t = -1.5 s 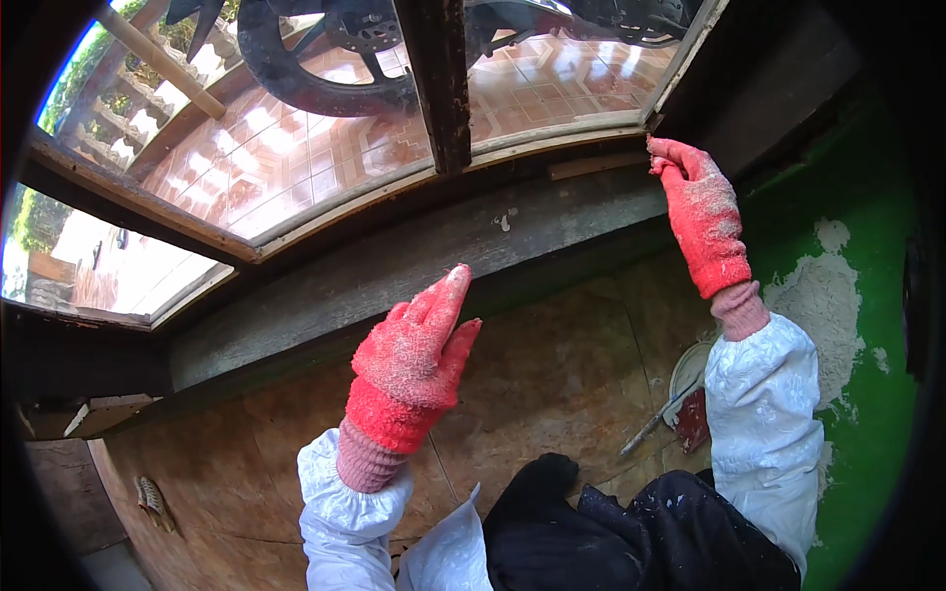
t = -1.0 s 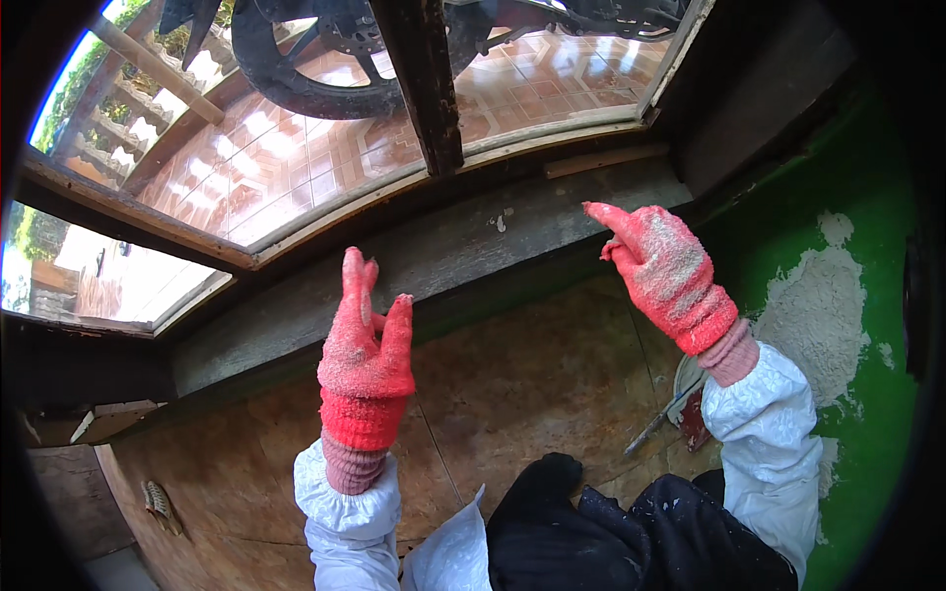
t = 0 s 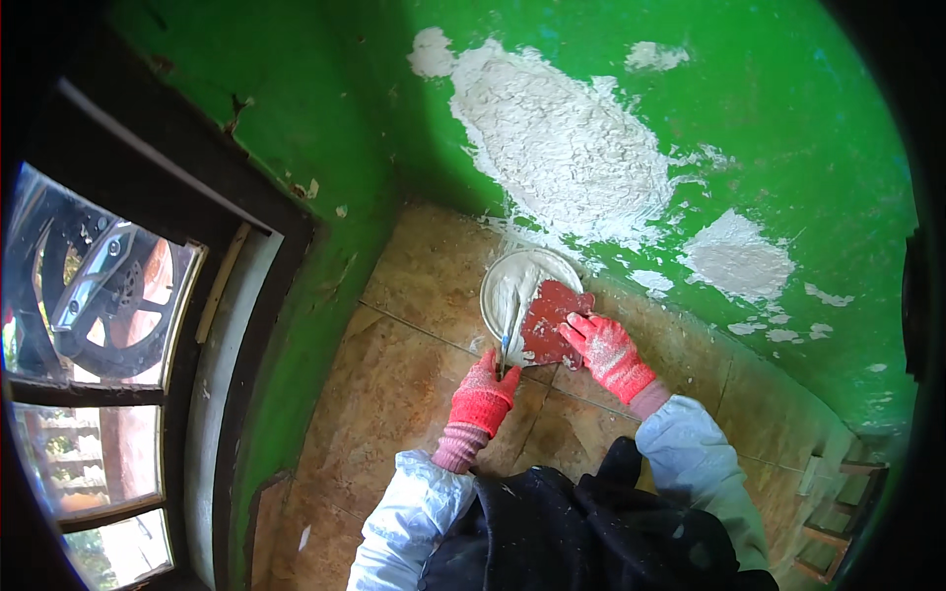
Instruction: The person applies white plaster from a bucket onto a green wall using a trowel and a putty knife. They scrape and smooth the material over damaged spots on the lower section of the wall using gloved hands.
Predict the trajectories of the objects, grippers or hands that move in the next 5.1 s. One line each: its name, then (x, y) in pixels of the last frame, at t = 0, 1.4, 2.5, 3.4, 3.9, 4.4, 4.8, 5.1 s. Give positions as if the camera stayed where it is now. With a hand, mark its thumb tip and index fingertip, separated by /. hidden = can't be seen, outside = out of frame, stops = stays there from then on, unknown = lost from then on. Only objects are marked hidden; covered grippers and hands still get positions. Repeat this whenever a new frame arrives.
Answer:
wide red plaster scraper: (551, 324) (627, 233) (596, 212) (599, 206) (621, 215) (617, 216) (601, 210) (601, 208)
slim putty knife with blue neck: (506, 341) (504, 324) stops
left hand: (516, 369)/(493, 354) (504, 349)/(497, 339) (513, 352)/(495, 335) stops
right hand: (583, 353)/(567, 323) (641, 267)/(642, 266) (611, 241)/(615, 249) (618, 232)/(624, 234) (638, 244)/(644, 245) (639, 242)/(646, 242) (616, 232)/(623, 231) (620, 235)/(626, 235)

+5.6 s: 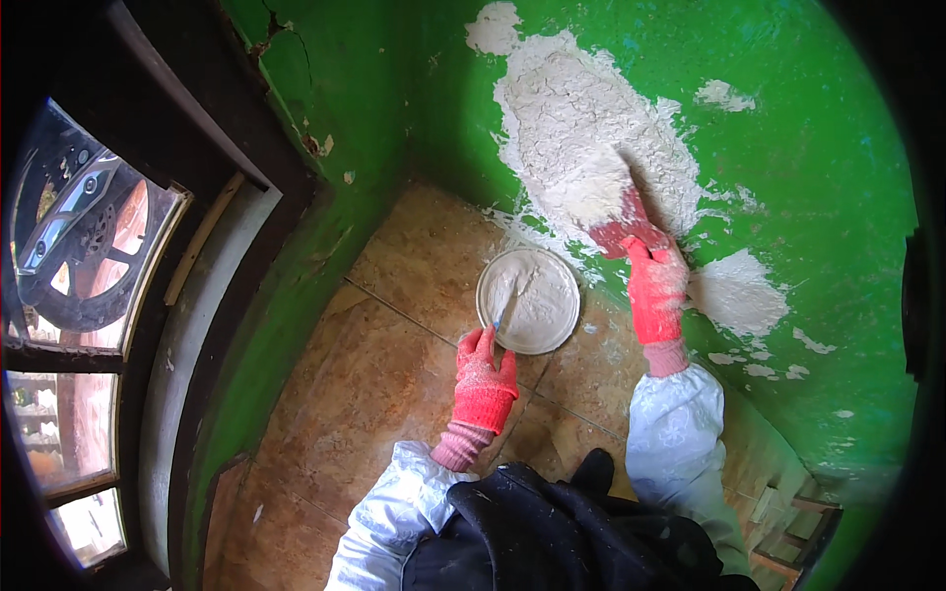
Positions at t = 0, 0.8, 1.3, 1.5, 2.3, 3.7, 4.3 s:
wide red plaster scraper: (612, 208) (616, 222) (626, 233) (610, 217) (606, 224) (624, 252) (621, 233)
right hand: (630, 242)/(630, 239) (631, 252)/(631, 256) (643, 259)/(643, 255) (629, 251)/(633, 248) (626, 258)/(627, 255) (647, 284)/(649, 274) (641, 261)/(647, 263)

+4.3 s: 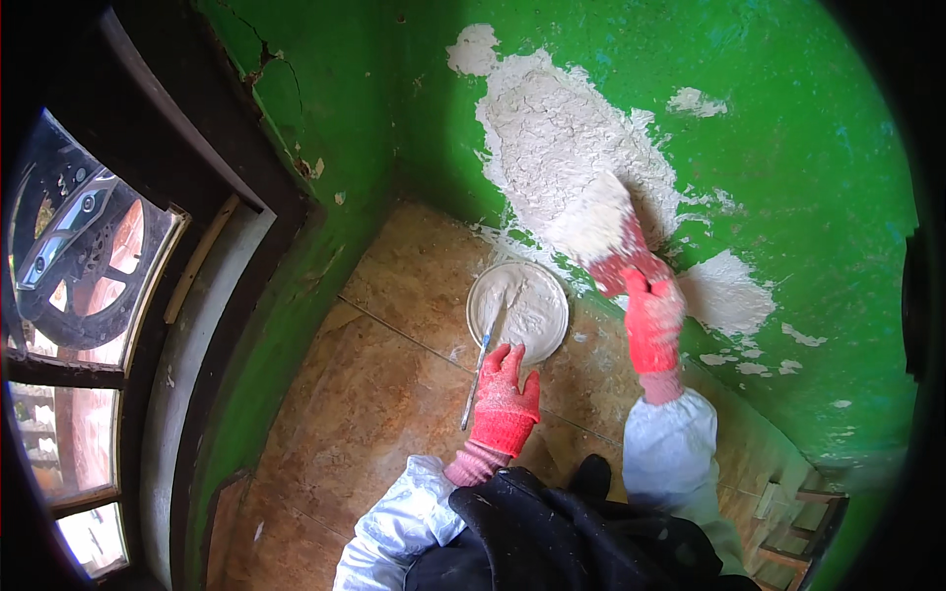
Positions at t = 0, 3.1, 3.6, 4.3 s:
wide red plaster scraper: (608, 241) (586, 340) (600, 306) (601, 317)
left hand: (533, 374)/(518, 347) (487, 389)/(469, 373) (467, 379)/(459, 366) (459, 385)/(453, 367)
right hand: (628, 267)/(634, 269) (618, 354)/(610, 330) (633, 292)/(626, 272) (634, 297)/(628, 285)

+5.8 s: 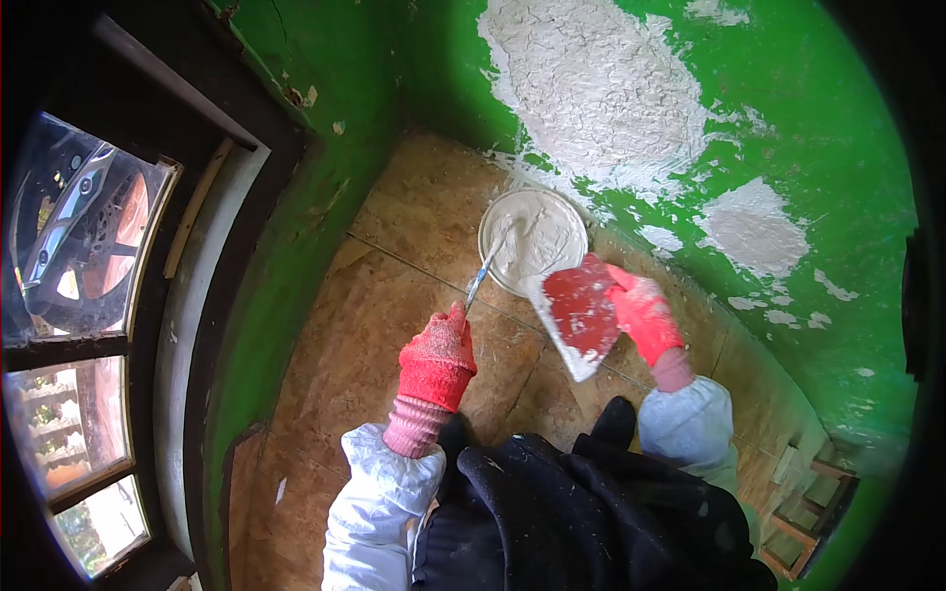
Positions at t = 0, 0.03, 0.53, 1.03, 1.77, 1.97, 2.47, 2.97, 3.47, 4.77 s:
wide red plaster scraper: (576, 313) (568, 311) (554, 310) (594, 275) (566, 253) (559, 257) (548, 260) (577, 271) (642, 196) (629, 171)
slim putty knife with blue neck: (482, 273) (481, 273) (478, 274) (479, 277) (484, 277) (484, 278) (489, 276) (502, 267) (509, 263) (514, 262)
left hand: (464, 330)/(456, 311) (465, 329)/(457, 310) (465, 330)/(457, 312) (468, 334)/(459, 317) (477, 334)/(467, 320) (478, 334)/(467, 317) (483, 332)/(471, 314) (506, 318)/(495, 291) (513, 315)/(498, 287) (524, 313)/(501, 285)
right hand: (613, 290)/(609, 269) (606, 289)/(601, 268) (589, 293)/(582, 267) (630, 274)/(634, 252) (602, 249)/(607, 224) (591, 257)/(594, 235) (584, 269)/(572, 252) (609, 297)/(598, 271) (665, 235)/(665, 220) (660, 203)/(659, 202)

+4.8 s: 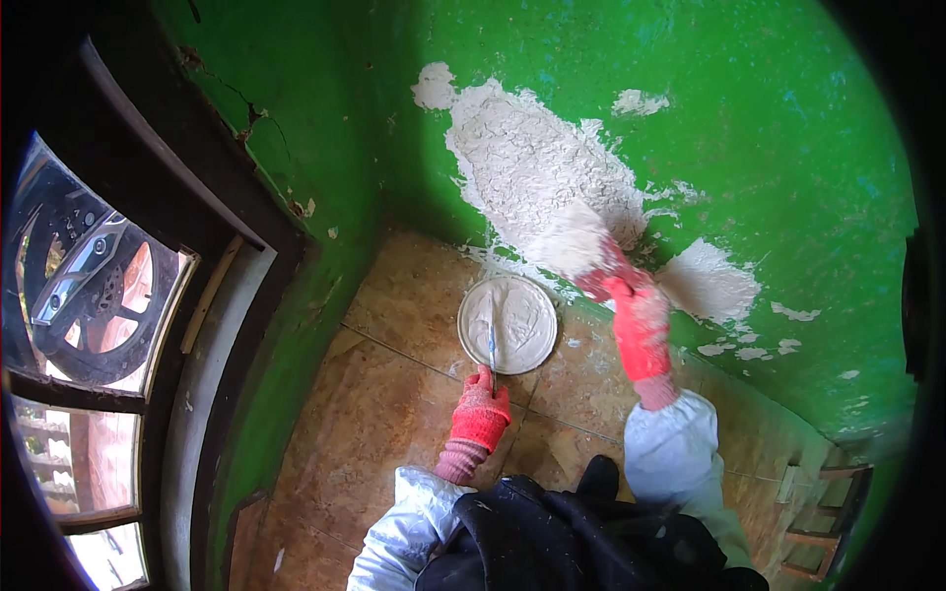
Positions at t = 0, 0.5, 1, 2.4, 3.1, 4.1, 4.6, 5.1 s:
wide red plaster scraper: (585, 254) (568, 225) (603, 228) (545, 192) (573, 221) (656, 229) (602, 313) (524, 252)
left hand: (504, 390)/(481, 366) (502, 390)/(478, 367) (486, 388)/(459, 366) (503, 384)/(484, 359) (505, 381)/(488, 357) (567, 390)/(556, 365) (574, 349)/(581, 370) (502, 305)/(529, 304)
right hand: (614, 279)/(615, 277) (597, 249)/(597, 251) (619, 261)/(623, 258) (561, 221)/(579, 214) (593, 241)/(603, 233) (675, 267)/(678, 258) (640, 361)/(641, 350) (567, 278)/(560, 259)

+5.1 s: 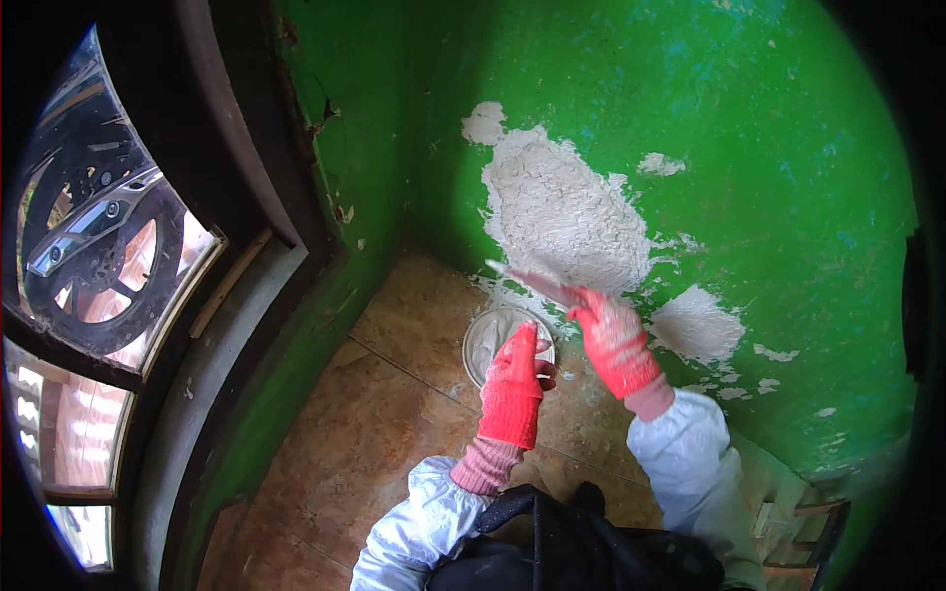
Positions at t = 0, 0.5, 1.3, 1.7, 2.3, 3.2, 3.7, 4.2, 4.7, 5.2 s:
wide red plaster scraper: (541, 285) (559, 265) (565, 357) (559, 340) (552, 373) (561, 391) (571, 342) (548, 315) (495, 306) (534, 326)
slim putty knife with blue neck: (495, 338) (495, 338) (490, 367) (493, 377) (485, 379) (487, 385) (482, 388) (478, 385) (474, 382) (468, 383)
left hand: (520, 330)/(541, 333) (540, 359)/(552, 364) (509, 420)/(487, 409) (500, 429)/(488, 426) (492, 441)/(481, 433) (490, 447)/(478, 439) (488, 449)/(477, 442) unknown
right hand: (578, 312)/(572, 294) (591, 272)/(600, 266) (597, 372)/(595, 357) (587, 340)/(590, 330) (584, 389)/(577, 373) (598, 404)/(604, 389) (592, 372)/(601, 360) (579, 341)/(581, 327) (536, 321)/(528, 305) (558, 346)/(557, 339)

